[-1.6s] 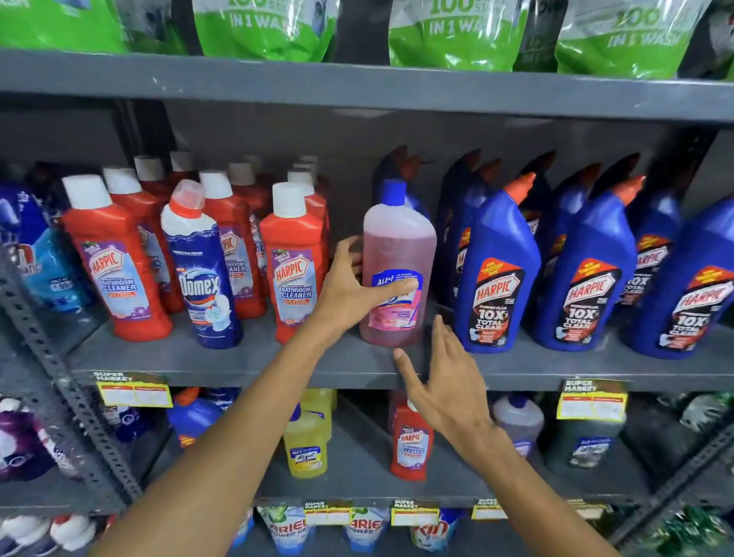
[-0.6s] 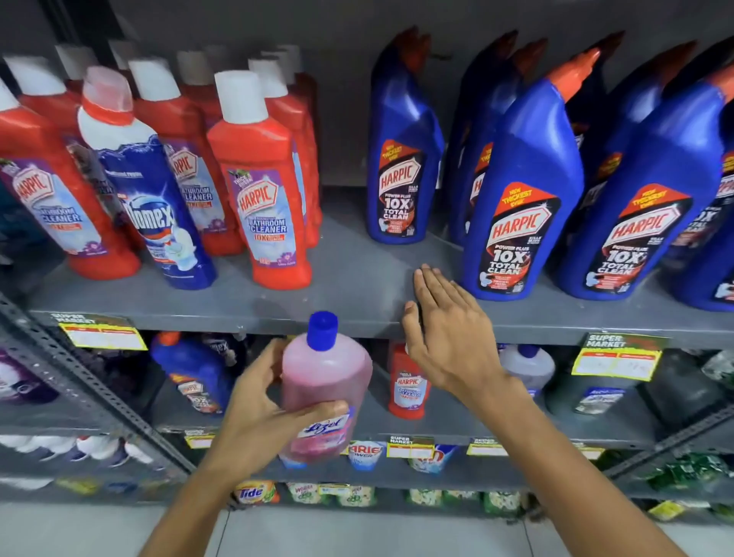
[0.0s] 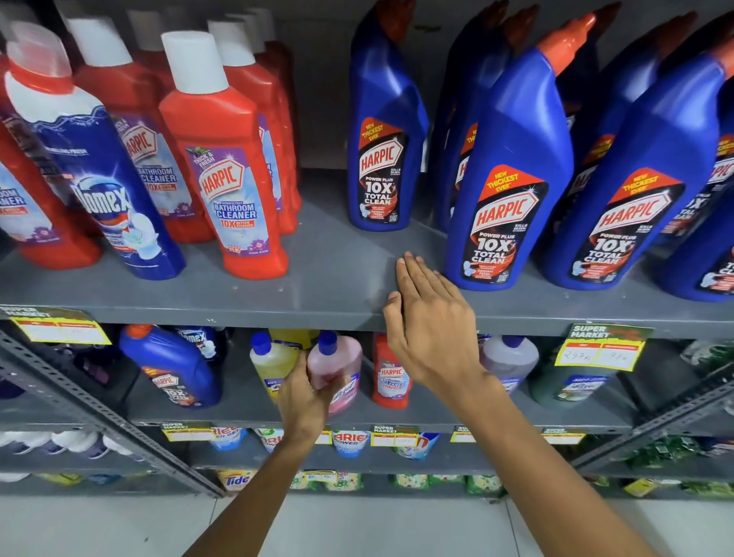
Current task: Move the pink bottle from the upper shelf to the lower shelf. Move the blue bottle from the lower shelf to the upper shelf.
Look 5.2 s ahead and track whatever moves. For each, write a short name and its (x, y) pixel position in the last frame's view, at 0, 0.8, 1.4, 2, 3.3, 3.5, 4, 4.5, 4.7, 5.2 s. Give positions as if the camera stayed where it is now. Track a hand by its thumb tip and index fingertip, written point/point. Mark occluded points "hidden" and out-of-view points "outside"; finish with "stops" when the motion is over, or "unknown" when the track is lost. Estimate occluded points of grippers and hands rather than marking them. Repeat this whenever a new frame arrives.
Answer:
blue Harpic bottle with orange cap: (171, 365) (171, 365) (171, 365) (171, 365) (176, 367) (166, 364) (159, 417) (235, 230) (319, 188) (370, 181)
left hand: (351, 376)/(321, 353) (354, 360)/(317, 342) (353, 370)/(317, 351) (346, 377)/(312, 352) (181, 395)/(178, 373) (176, 392)/(171, 369) (177, 465)/(167, 432) (268, 342)/(235, 269) (329, 283)/(289, 217) (366, 246)/(344, 193)
right hand: (399, 294)/(410, 262) (398, 293)/(410, 263) (398, 293)/(410, 264) (397, 295)/(408, 267) (221, 409)/(241, 378) (219, 408)/(237, 377) (263, 419)/(258, 387) (401, 317)/(414, 285) (413, 305)/(426, 276) (415, 304)/(427, 278)

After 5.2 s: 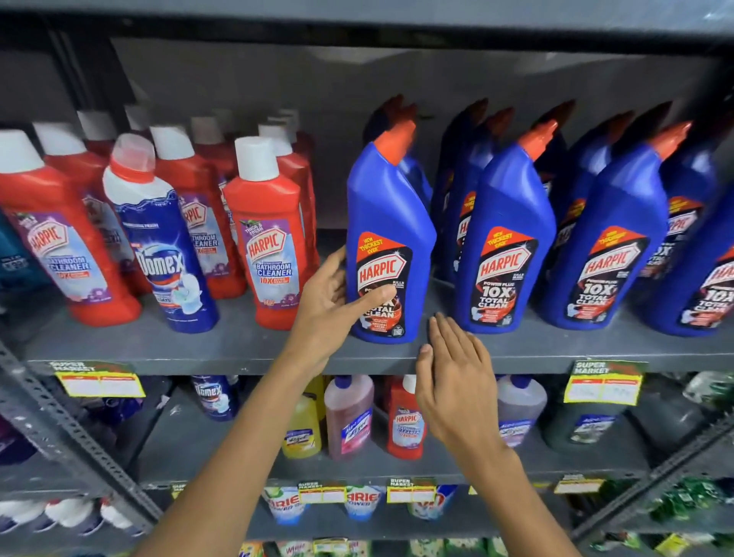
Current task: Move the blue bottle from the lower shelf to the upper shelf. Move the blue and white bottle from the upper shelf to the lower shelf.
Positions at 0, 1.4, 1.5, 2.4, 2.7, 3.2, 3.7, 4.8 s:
blue and white Domex bottle: (158, 243) (158, 243) (158, 243) (22, 307) (97, 448) (174, 424) (187, 420) (189, 423)
left hand: (387, 296)/(365, 251) (176, 290)/(166, 302) (158, 277)/(126, 269) (60, 354)/(47, 310) (110, 489)/(106, 428) (181, 448)/(173, 417) (189, 444)/(180, 414) (260, 518)/(236, 532)
right hand: (431, 347)/(439, 323) (274, 360)/(285, 324) (208, 355)/(231, 313) (206, 344)/(231, 317) (208, 344)/(231, 315) (205, 342)/(229, 313) (204, 343)/(227, 313) (330, 443)/(327, 410)

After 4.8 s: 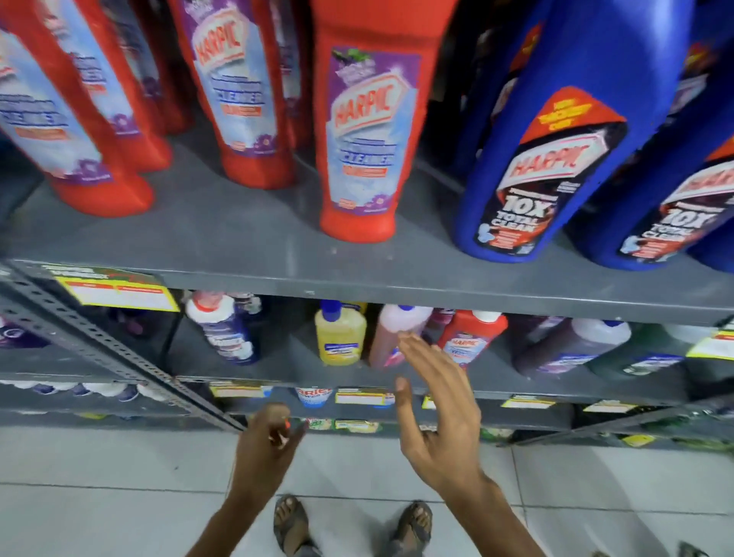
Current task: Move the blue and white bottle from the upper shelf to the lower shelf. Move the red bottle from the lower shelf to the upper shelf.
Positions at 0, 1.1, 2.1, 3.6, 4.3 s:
red Harpic bottle with white cap: (470, 335) (456, 343) (143, 129) (219, 95) (165, 112)
left hand: (309, 426)/(286, 437) (467, 364)/(450, 336) (152, 179)/(98, 69) (203, 176)/(149, 86) (419, 369)/(402, 350)
right hand: (407, 380)/(407, 345) (481, 377)/(482, 355) (307, 282)/(302, 243) (291, 273)/(293, 234) (466, 383)/(481, 353)

